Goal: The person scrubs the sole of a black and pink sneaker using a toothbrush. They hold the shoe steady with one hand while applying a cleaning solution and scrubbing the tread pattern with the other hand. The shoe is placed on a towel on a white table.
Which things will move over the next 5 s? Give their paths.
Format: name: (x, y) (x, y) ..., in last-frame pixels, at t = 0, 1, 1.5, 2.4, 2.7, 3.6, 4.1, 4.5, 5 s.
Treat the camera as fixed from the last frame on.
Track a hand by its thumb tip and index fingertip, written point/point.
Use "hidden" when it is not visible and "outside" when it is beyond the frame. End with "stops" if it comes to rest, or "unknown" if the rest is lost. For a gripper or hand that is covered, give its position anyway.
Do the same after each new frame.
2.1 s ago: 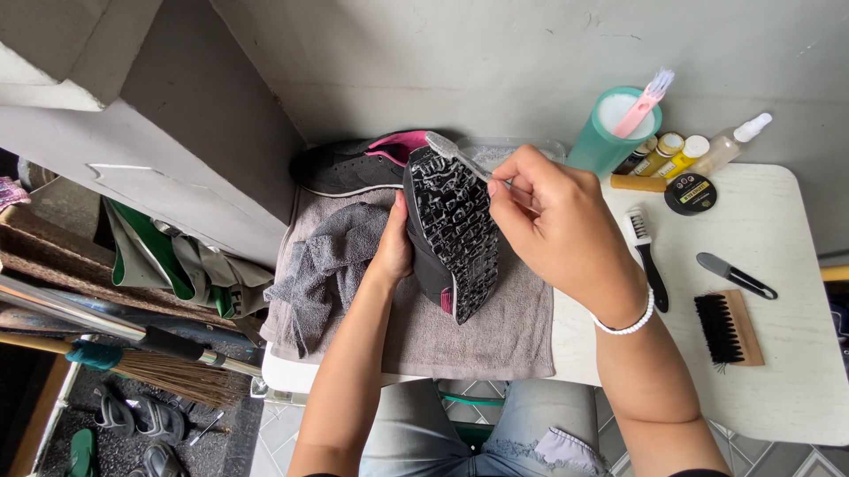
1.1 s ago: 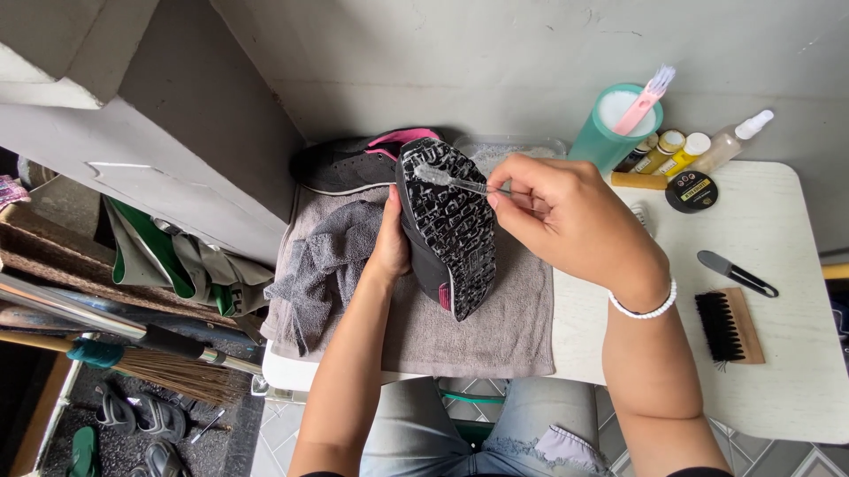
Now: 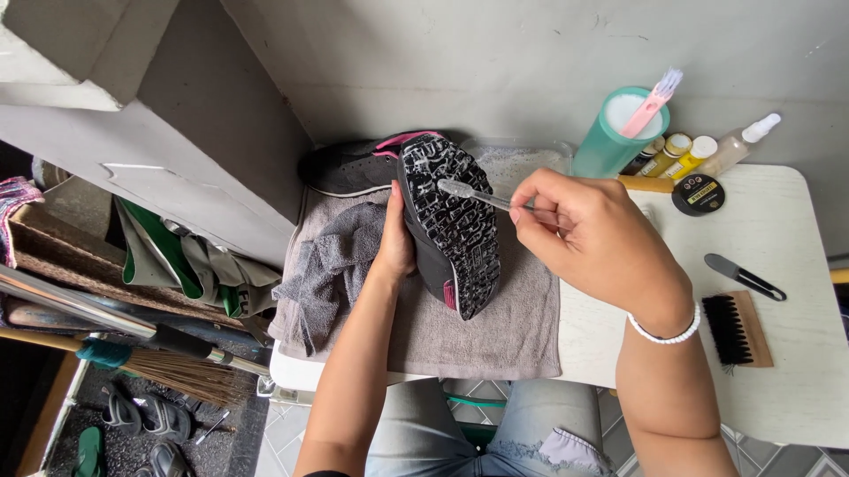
gray toothbrush: (494, 200) (449, 259) (459, 251) (487, 257) (494, 249) (496, 257) (492, 237) (499, 243) (506, 236)
left hand: (395, 184)/(440, 175) (399, 168)/(444, 175) (403, 172)/(440, 184) (405, 172)/(439, 171) (405, 173)/(438, 169) (397, 167)/(438, 167) stops
right hand: (516, 213)/(528, 224) (466, 273)/(463, 272) (475, 264)/(471, 270) (505, 273)/(501, 275) (512, 268)/(505, 272) (515, 275)/(507, 277) (511, 249)/(503, 251) (519, 259)/(512, 263) (522, 255)/(517, 258)

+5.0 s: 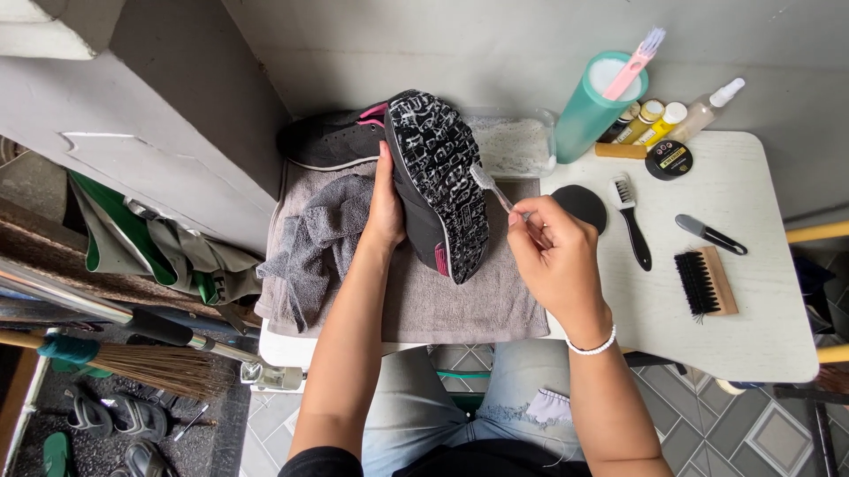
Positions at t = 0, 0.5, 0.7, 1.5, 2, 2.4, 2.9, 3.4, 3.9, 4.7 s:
gray toothbrush: (503, 199) (500, 206) (490, 217) (486, 213) (488, 213) (497, 200) (493, 207) (484, 212) (488, 216) (526, 201)
right hand: (519, 217)/(514, 220) (518, 225)/(510, 228) (507, 236)/(501, 240) (504, 231)/(497, 235) (505, 227)/(499, 233) (514, 215)/(509, 221) (510, 221)/(503, 225) (500, 225)/(497, 229) (501, 233)/(494, 239) (537, 217)/(536, 211)

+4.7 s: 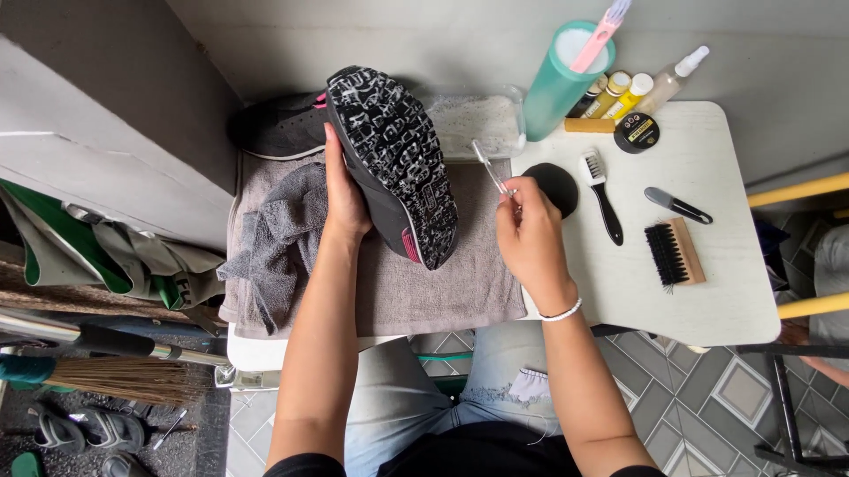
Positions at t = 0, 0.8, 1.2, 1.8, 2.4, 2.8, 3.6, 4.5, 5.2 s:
black and pink sneaker: (391, 164) (387, 164) (387, 164) (388, 164) (387, 164) (375, 158) stops
gray toothbrush: (497, 182) (487, 177) (490, 165) (446, 195) (459, 173) (447, 141) (441, 149) stops
left hand: (328, 108)/(389, 114) (318, 112)/(375, 107) (318, 110)/(383, 115) (320, 111)/(382, 116) (318, 112)/(379, 116) (302, 112)/(368, 109) stops
right hand: (509, 198)/(508, 192) (503, 196)/(500, 192) (511, 189)/(504, 178) (469, 214)/(456, 204) (481, 192)/(472, 184) (473, 151)/(465, 146) (464, 158)/(464, 167) stops

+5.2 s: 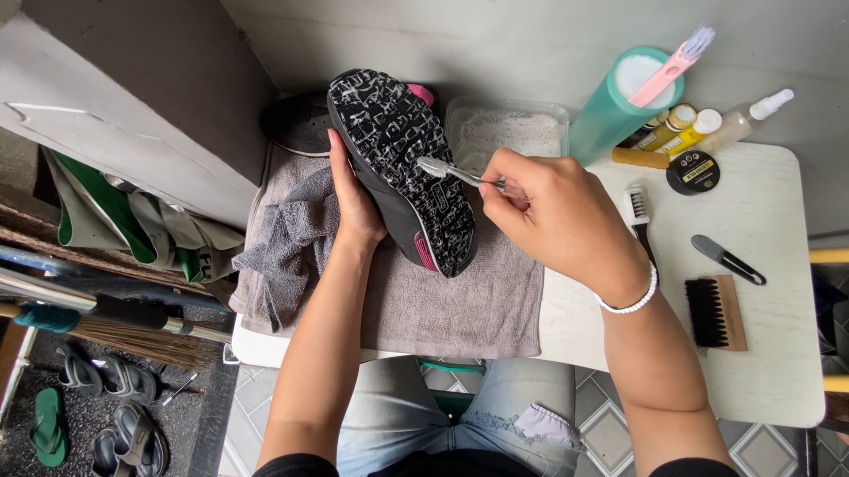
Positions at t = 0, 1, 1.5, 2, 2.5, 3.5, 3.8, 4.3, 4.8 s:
gray toothbrush: (467, 178) (482, 169) (474, 181) (457, 193) (506, 173) (575, 205) (570, 184) (487, 200) (471, 201)
right hand: (491, 187)/(493, 196) (507, 183)/(507, 186) (492, 200)/(492, 201) (470, 213)/(470, 217) (528, 198)/(522, 197) (585, 229)/(582, 224) (584, 215)/(567, 210) (502, 227)/(494, 218) (487, 225)/(481, 219)

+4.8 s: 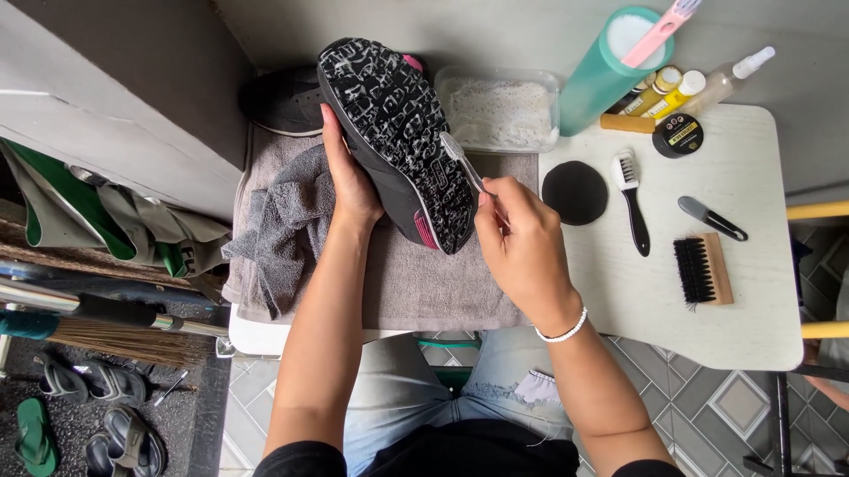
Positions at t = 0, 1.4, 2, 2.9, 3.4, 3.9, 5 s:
gray toothbrush: (472, 174) (457, 174) (450, 184) (507, 152) (483, 171) (476, 168) (476, 156)
right hand: (489, 197)/(483, 192) (475, 201)/(468, 206) (472, 215)/(461, 213) (526, 187)/(516, 181) (493, 187)/(490, 179) (491, 184)/(488, 179) (491, 185)/(484, 187)

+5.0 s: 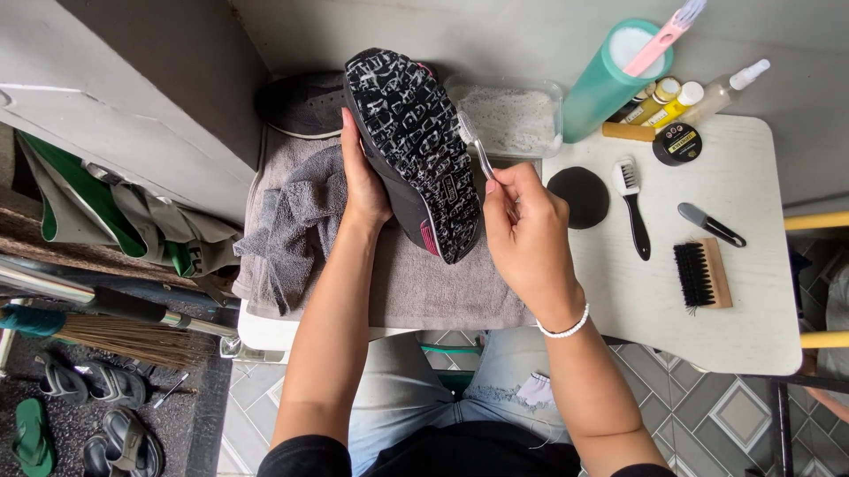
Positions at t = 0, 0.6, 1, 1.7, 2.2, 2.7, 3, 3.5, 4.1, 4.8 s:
gray toothbrush: (483, 158) (476, 160) (480, 147) (480, 138) (485, 127) (471, 130) (487, 143) (490, 141) (487, 149) (469, 156)
right hand: (497, 185)/(491, 188) (489, 193)/(485, 189) (495, 178)/(487, 181) (496, 167)/(487, 169) (502, 155)/(494, 156) (493, 159)/(484, 158) (503, 171)/(496, 171) (507, 170)/(500, 168) (503, 178)/(495, 174) (487, 182)/(479, 180)

